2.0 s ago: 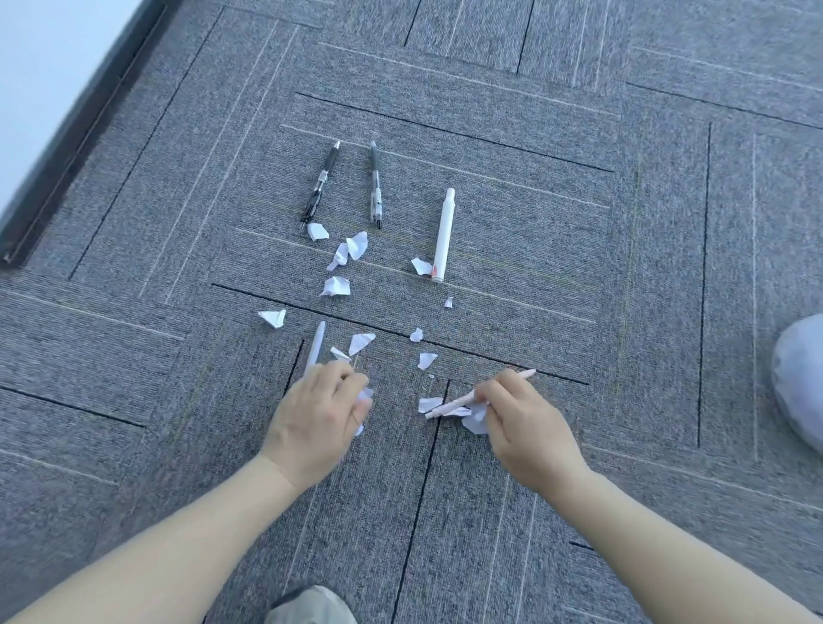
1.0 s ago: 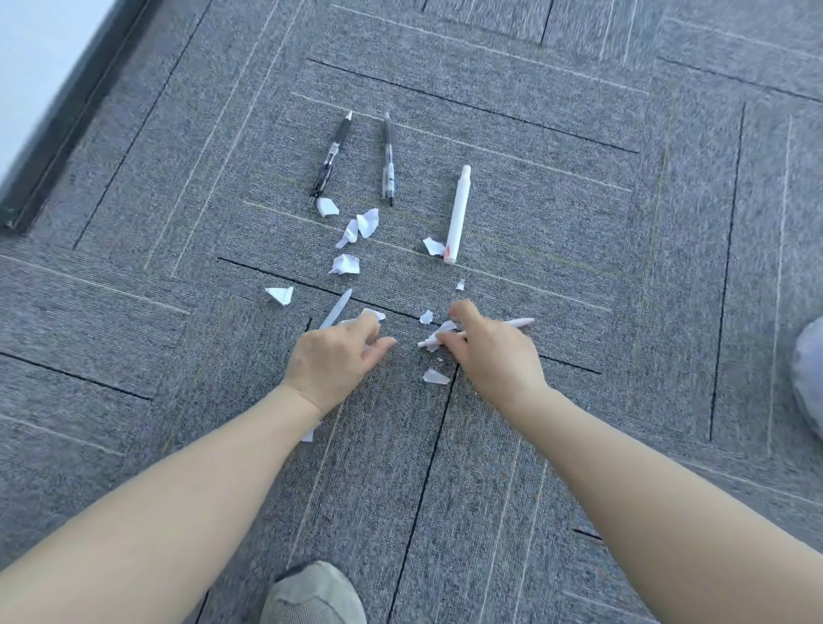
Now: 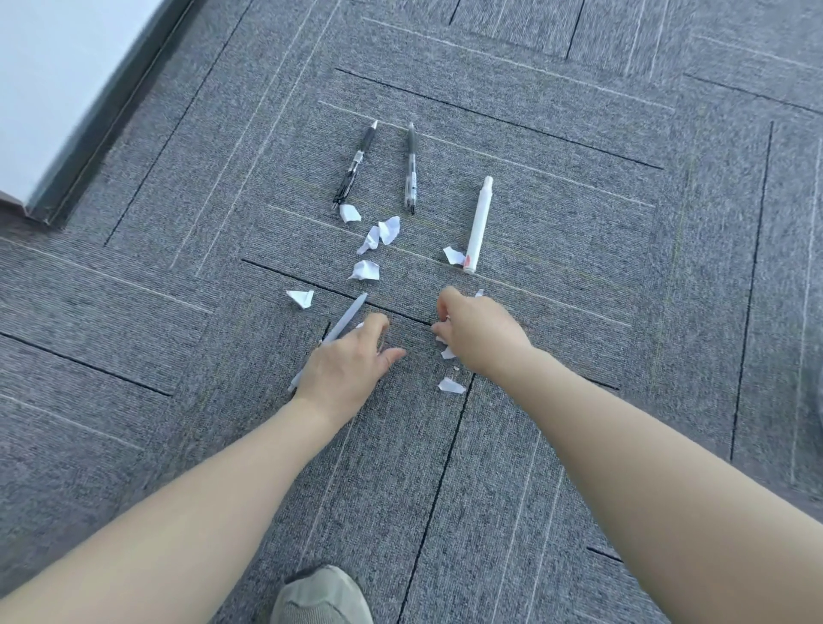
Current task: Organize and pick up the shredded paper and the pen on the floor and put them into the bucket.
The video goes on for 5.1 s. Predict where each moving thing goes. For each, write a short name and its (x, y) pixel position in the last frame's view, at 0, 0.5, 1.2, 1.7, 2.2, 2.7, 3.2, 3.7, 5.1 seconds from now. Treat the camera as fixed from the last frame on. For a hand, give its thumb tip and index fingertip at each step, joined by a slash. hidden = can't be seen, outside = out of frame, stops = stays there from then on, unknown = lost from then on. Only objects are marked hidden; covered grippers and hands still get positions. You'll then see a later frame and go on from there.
bunch of paper scraps: (369, 243) (369, 243) (370, 227) (353, 215) (357, 219) (360, 218) (813, 56) outside hidden
bunch of paper scraps: (454, 256) (454, 256) (429, 247) (394, 229) (430, 239) (443, 269) outside outside hidden
left hand: (401, 349)/(380, 325) (366, 288)/(341, 293) (384, 227)/(364, 217) (350, 212)/(341, 204) (362, 214)/(345, 206) (350, 207)/(345, 213) outside/(798, 99) outside (344, 258)/(338, 266)
right hand: (437, 321)/(448, 317) (480, 291)/(487, 292) (449, 257)/(448, 247) (390, 232)/(400, 215) (429, 234)/(434, 229) (448, 231)/(449, 242) outside outside (441, 250)/(438, 253)

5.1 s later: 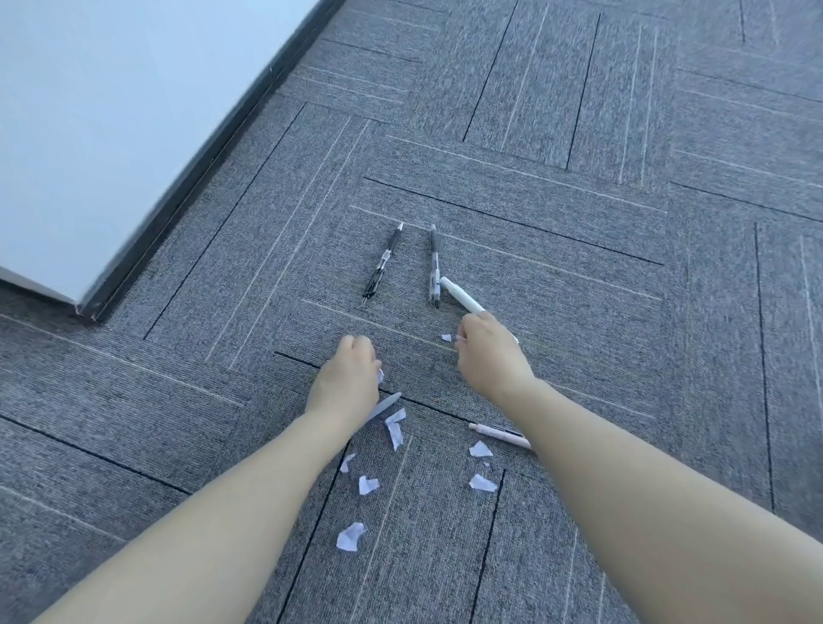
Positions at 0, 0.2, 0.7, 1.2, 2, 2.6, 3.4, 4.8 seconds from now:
left hand: (374, 352)/(368, 360) (340, 368)/(357, 363) (298, 417)/(315, 429) (348, 392)/(328, 379) (364, 496)/(354, 432) (357, 479)/(344, 490) (351, 455)/(341, 449) outside
right hand: (465, 342)/(462, 345) (452, 337)/(448, 326) (422, 423)/(405, 418) (377, 420)/(392, 387) (484, 454)/(486, 463) (471, 443)/(486, 451) (358, 531)/(366, 513) outside

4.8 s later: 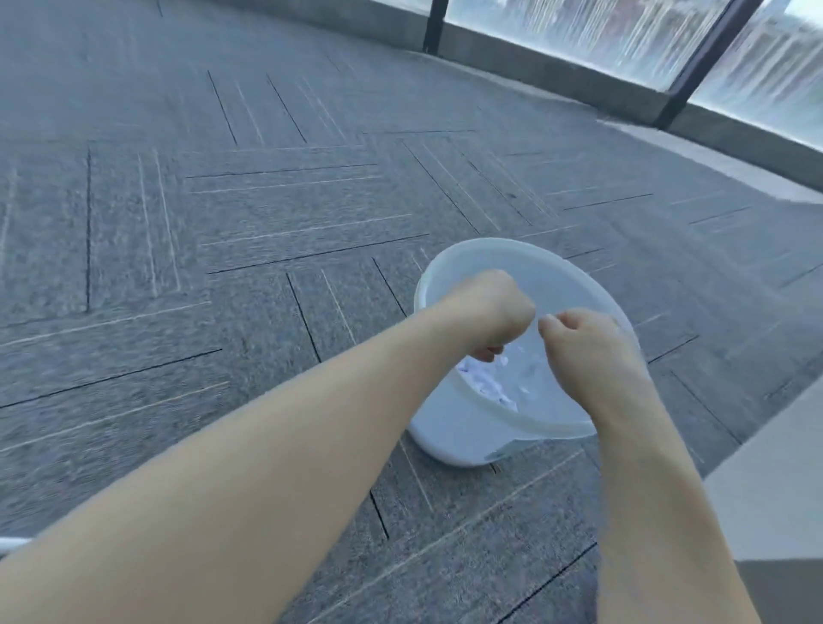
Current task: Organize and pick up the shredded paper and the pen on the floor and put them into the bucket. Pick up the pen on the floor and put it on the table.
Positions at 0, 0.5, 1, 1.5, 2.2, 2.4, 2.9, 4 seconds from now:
pink pen with red band: outside outside outside (26, 511) outside (27, 389) hidden hidden
left hand: (513, 309)/(507, 322) (31, 526)/(29, 537) outside outside outside outside unknown
right hand: (549, 317)/(551, 352) (102, 536)/(103, 531) outside outside outside outside unknown

